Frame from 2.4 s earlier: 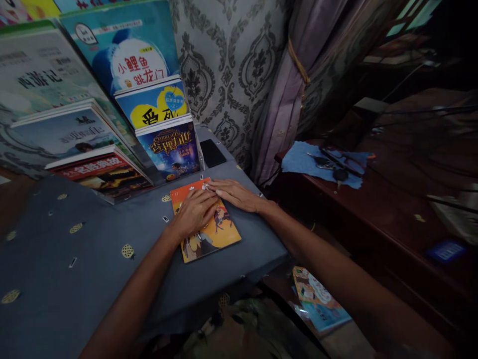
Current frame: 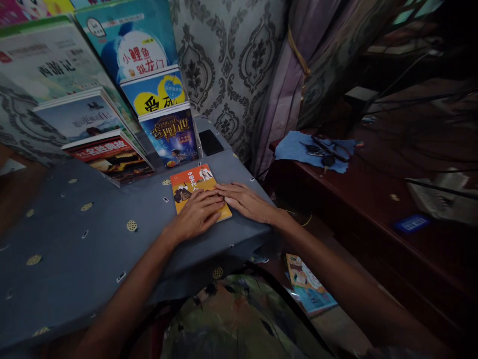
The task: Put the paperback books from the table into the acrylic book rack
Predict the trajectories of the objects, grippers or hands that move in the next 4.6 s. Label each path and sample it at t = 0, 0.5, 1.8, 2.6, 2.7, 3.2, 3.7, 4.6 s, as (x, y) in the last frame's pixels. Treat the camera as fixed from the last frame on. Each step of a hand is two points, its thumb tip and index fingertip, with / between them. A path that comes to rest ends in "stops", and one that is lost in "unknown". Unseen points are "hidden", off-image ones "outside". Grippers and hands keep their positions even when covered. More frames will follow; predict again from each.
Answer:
orange paperback book: (199, 196) (198, 197) (197, 198) (198, 198) (198, 198) (199, 197) (195, 198) (163, 170)
left hand: (220, 213)/(228, 207) (219, 224)/(228, 213) (187, 251)/(195, 232) (182, 203)/(179, 188) (178, 197)/(175, 186) (169, 188)/(166, 189) (174, 194)/(171, 191) (139, 176)/(141, 164)
right hand: (224, 200)/(211, 193) (230, 216)/(216, 203) (197, 250)/(189, 229) (205, 191)/(201, 179) (205, 191)/(201, 178) (205, 190)/(202, 178) (205, 186)/(204, 171) (182, 162)/(177, 151)

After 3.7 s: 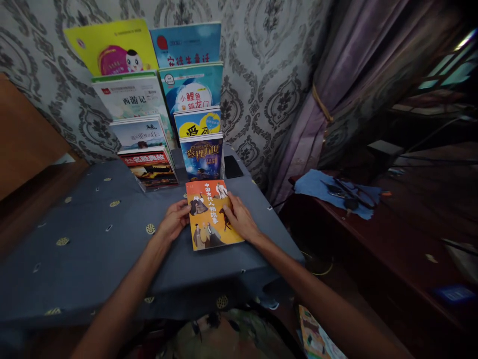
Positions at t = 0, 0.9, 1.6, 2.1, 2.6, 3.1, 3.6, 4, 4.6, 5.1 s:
orange paperback book: (214, 214) (193, 184) (202, 234) stops
left hand: (196, 206)/(193, 203) (174, 185)/(176, 175) (171, 246)/(192, 237) (180, 227)/(186, 217) (178, 220)/(186, 209) (179, 217)/(187, 206) (185, 214)/(192, 207) (189, 212)/(196, 206) (203, 221)/(217, 216) (205, 224)/(221, 219)
right hand: (224, 206)/(225, 192) (210, 180)/(206, 170) (227, 236)/(211, 232) (207, 230)/(194, 227) (182, 224)/(180, 207) (183, 226)/(184, 207) (193, 222)/(194, 207) (205, 214)/(201, 204) (223, 216)/(208, 207) (228, 218)/(208, 208)

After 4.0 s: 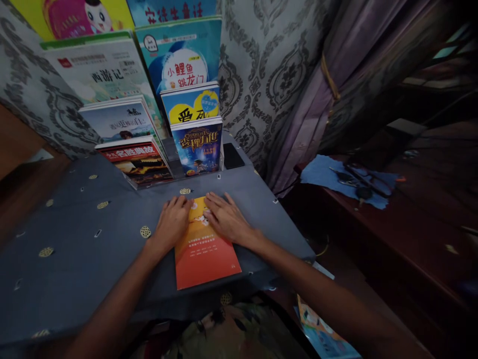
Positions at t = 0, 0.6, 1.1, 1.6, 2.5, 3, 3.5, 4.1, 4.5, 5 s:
orange paperback book: (204, 238) (203, 238) (202, 238) (202, 238) (203, 237) (201, 225) stops
left hand: (186, 211)/(193, 203) (202, 221)/(218, 214) (206, 224)/(223, 217) (205, 230)/(224, 222) (229, 282)/(229, 240) (223, 263)/(228, 236) (217, 259)/(228, 244) (192, 279)/(210, 260) (180, 269)/(193, 253) (170, 244)/(189, 236)
right hand: (204, 213)/(200, 201) (225, 213)/(208, 205) (230, 214)/(208, 205) (233, 220)/(212, 210) (241, 241)/(218, 228) (231, 231)/(212, 219) (238, 243)/(215, 228) (237, 265)/(217, 248) (227, 259)/(212, 241) (222, 271)/(210, 233)

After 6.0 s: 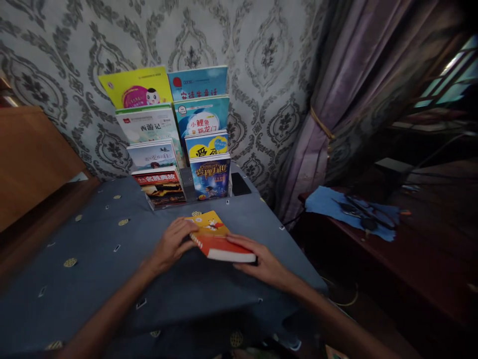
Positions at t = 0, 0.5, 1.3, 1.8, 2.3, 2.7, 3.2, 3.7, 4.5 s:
orange paperback book: (217, 236) (203, 217) (189, 237) (195, 233) (198, 230) (193, 218) (186, 216) (187, 216) (162, 203)
left hand: (196, 241)/(200, 230) (188, 191)/(190, 201) (189, 213)/(193, 218) (191, 214)/(193, 217) (188, 209)/(191, 212) (173, 201)/(180, 202) (175, 213)/(179, 208) (177, 223)/(181, 213) (155, 211)/(155, 207)
right hand: (233, 264)/(225, 237) (218, 212)/(217, 211) (216, 222)/(211, 219) (211, 219)/(207, 217) (209, 234)/(204, 230) (206, 222)/(201, 213) (202, 217)/(201, 214) (203, 226)/(203, 225) (175, 210)/(175, 208)

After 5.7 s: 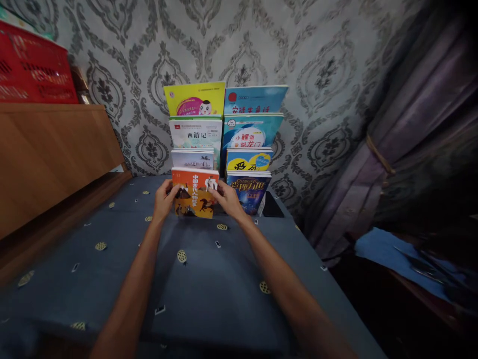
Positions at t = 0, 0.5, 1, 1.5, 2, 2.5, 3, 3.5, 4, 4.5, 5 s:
orange paperback book: (195, 194) (192, 201) (193, 199) (196, 190) (197, 181) (195, 182) (195, 186) stops
left hand: (180, 185)/(180, 183) (176, 182)/(178, 188) (181, 173)/(184, 181) (182, 166)/(184, 172) (180, 160)/(183, 164) (177, 161)/(182, 166) (177, 164)/(183, 165) (178, 164)/(182, 168) (177, 166)/(181, 171) stops
right hand: (209, 190)/(208, 190) (206, 187)/(206, 192) (208, 182)/(208, 187) (213, 175)/(210, 177) (217, 169)/(210, 165) (213, 172)/(208, 166) (212, 174)/(206, 168) (211, 176)/(206, 173) (211, 176)/(207, 177) stops

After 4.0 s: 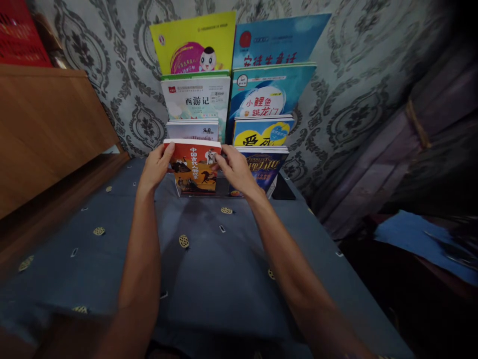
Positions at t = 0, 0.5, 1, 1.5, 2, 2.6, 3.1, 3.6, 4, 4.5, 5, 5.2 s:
left hand: (173, 142)/(179, 149) (169, 141)/(176, 150) (169, 141)/(178, 149) (172, 142)/(180, 150) (175, 147)/(177, 155) (175, 149)/(173, 153) (172, 146)/(173, 154) (175, 146)/(173, 153) (156, 145)/(171, 151) (171, 150)/(174, 148) stops
right hand: (214, 153)/(210, 154) (210, 152)/(206, 155) (210, 152)/(207, 155) (215, 154)/(211, 155) (213, 160)/(211, 163) (213, 161)/(211, 162) (211, 149)/(211, 165) (215, 148)/(216, 152) (215, 148)/(216, 155) (214, 149)/(215, 155) (214, 150)/(212, 144) (209, 158)/(202, 144)

